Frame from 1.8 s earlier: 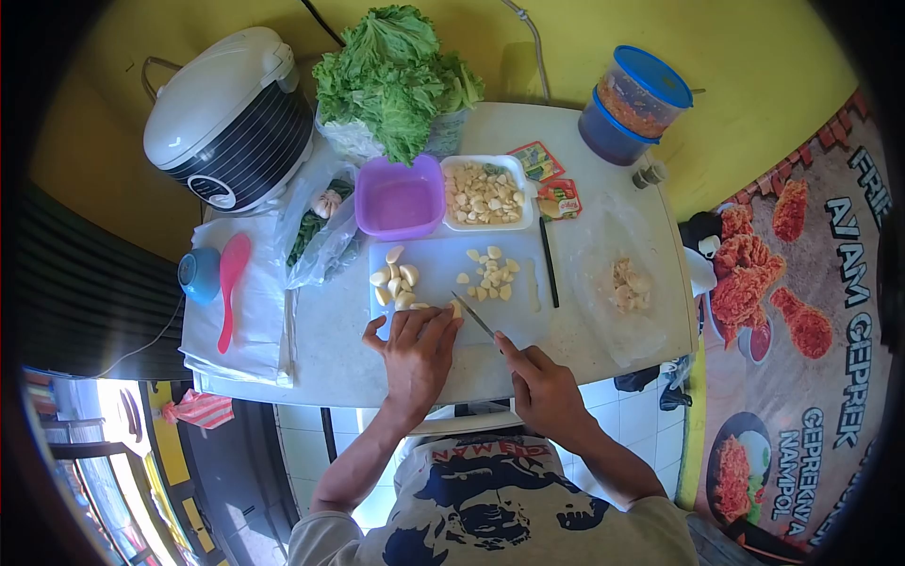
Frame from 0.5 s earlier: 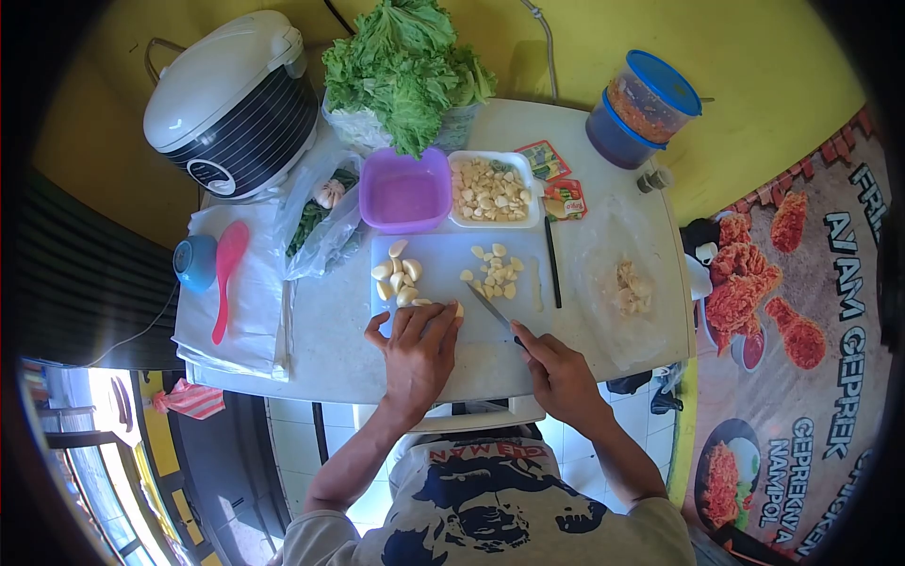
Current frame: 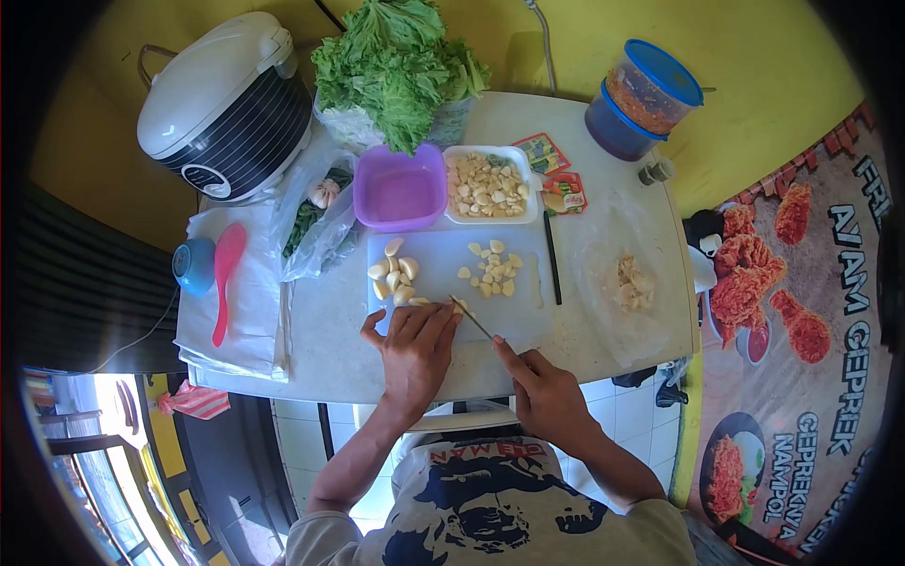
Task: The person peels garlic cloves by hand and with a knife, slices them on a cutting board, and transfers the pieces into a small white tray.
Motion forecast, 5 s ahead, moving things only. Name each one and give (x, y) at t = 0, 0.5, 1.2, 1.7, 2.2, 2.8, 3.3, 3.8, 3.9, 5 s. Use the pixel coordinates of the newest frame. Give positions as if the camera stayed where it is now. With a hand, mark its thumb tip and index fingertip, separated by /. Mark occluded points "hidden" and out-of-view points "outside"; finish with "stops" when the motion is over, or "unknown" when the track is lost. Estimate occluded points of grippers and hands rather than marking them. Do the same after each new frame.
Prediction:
small kitchen knife: (485, 331) (491, 325) (500, 317) (484, 332) (481, 333) (498, 317) (481, 334) stops
left hand: (453, 320)/(450, 311) (453, 321)/(451, 312) (452, 321)/(450, 310) (447, 325)/(450, 316) (448, 325)/(451, 316) (451, 323)/(450, 315) (449, 325)/(450, 319) (448, 326)/(450, 319) (448, 326)/(450, 319) (418, 315)/(418, 300)

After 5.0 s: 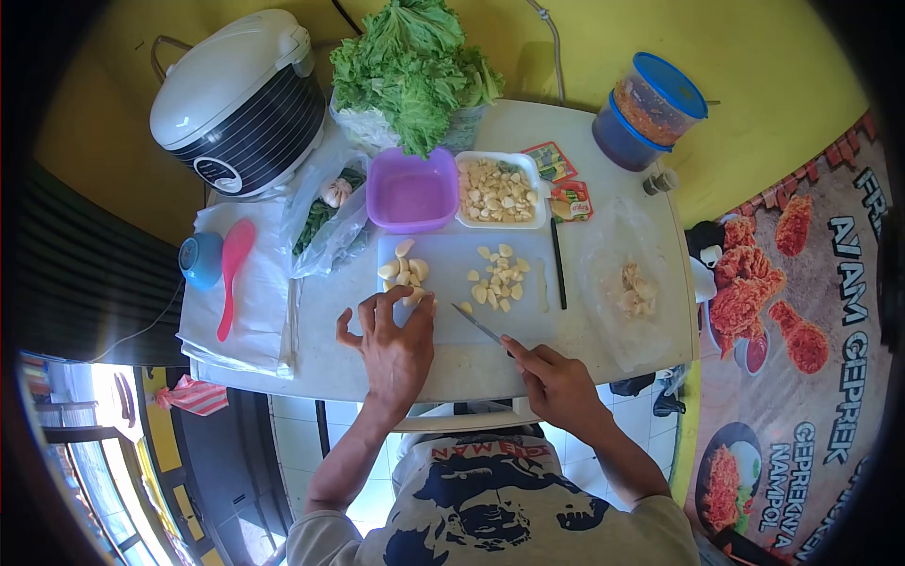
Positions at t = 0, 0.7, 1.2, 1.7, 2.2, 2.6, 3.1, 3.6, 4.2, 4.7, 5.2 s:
small kitchen knife: (491, 334) (497, 327) (494, 330) (492, 332) (488, 328) (503, 319) (494, 336) (492, 330) (505, 322) (501, 327) (493, 339)
peeled garlic clove: (423, 299) (459, 308) stops
left hand: (426, 315)/(427, 300) (449, 321)/(449, 313) (456, 313)/(455, 308) (454, 316)/(456, 304) (452, 316)/(455, 305) (457, 316)/(456, 309) stops

